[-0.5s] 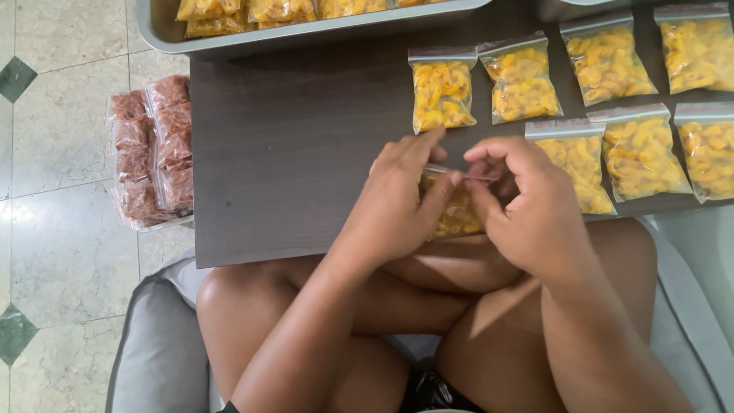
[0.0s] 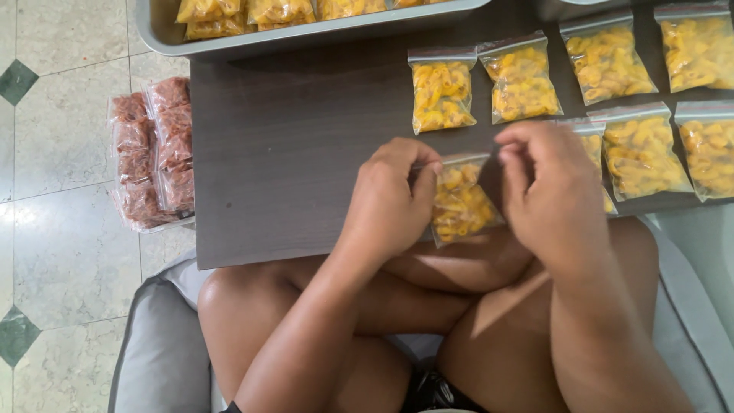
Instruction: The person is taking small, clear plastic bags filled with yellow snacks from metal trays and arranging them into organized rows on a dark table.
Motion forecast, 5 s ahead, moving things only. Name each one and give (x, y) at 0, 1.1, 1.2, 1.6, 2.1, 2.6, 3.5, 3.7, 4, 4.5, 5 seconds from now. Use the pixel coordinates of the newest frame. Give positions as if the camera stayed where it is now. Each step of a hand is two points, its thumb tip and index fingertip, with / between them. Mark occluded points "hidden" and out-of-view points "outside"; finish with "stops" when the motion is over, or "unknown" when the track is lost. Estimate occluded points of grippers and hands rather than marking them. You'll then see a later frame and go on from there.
small zip bag of yellow snacks: (461, 200) (462, 206) (462, 205) (469, 178) (310, 148) (271, 123) stops
small zip bag of yellow snacks: (442, 91) (442, 91) (442, 91) (442, 91) (442, 91) (419, 132) (434, 192) (441, 185) (441, 170) (452, 194) (385, 132)
left hand: (429, 168)/(434, 167) (446, 168)/(431, 178) (442, 166)/(417, 181) (472, 231)/(469, 225) (318, 191)/(319, 182) (370, 175)/(365, 176) (433, 161)/(433, 169) (420, 152)/(416, 163) (415, 149)/(408, 170) (433, 162)/(434, 164) (420, 183)/(424, 151)
right hand: (513, 149)/(502, 141) (480, 165)/(484, 163) (483, 161)/(486, 161) (498, 144)/(505, 149) (504, 138)/(514, 130) (411, 172)/(417, 131) (457, 158)/(458, 159) (471, 147)/(469, 146) (490, 147)/(504, 135) (461, 164)/(461, 159) (586, 144)/(590, 131)

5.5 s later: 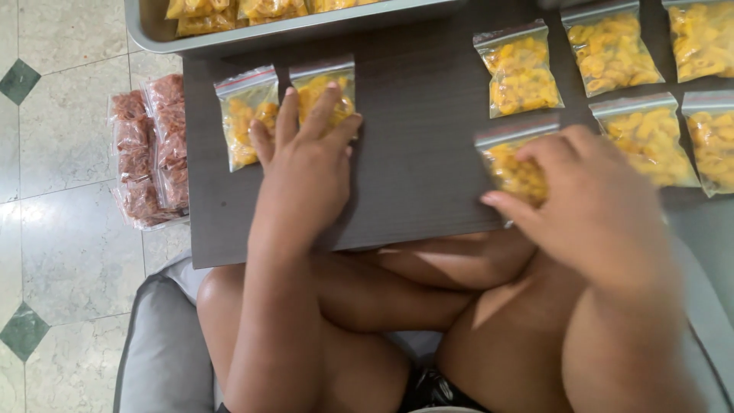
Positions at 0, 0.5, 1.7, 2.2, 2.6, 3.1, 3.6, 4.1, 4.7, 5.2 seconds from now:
small zip bag of yellow snacks: (520, 164) (464, 190) (469, 196) (455, 189) (427, 164) (289, 209) (272, 216) stops
small zip bag of yellow snacks: (518, 71) (518, 71) (518, 71) (518, 71) (518, 71) (509, 103) (479, 136) (474, 180) (454, 179) (482, 190)
left hand: (338, 149)/(359, 122) (440, 164)/(438, 126) (443, 173)/(477, 173) (433, 161)/(431, 168) (435, 173)/(432, 145) (291, 225)/(297, 227) (430, 176)/(425, 143) (463, 182)/(459, 168) (433, 160)/(432, 170) (452, 170)/(446, 136)
right hand: (487, 202)/(525, 163) (498, 184)/(491, 167) (459, 192)/(465, 165) (484, 157)/(481, 154) (561, 111)/(561, 104) (499, 140)/(531, 100) (495, 159)/(501, 141) (493, 153)/(484, 157) (547, 141)/(533, 149) (479, 164)/(472, 159)

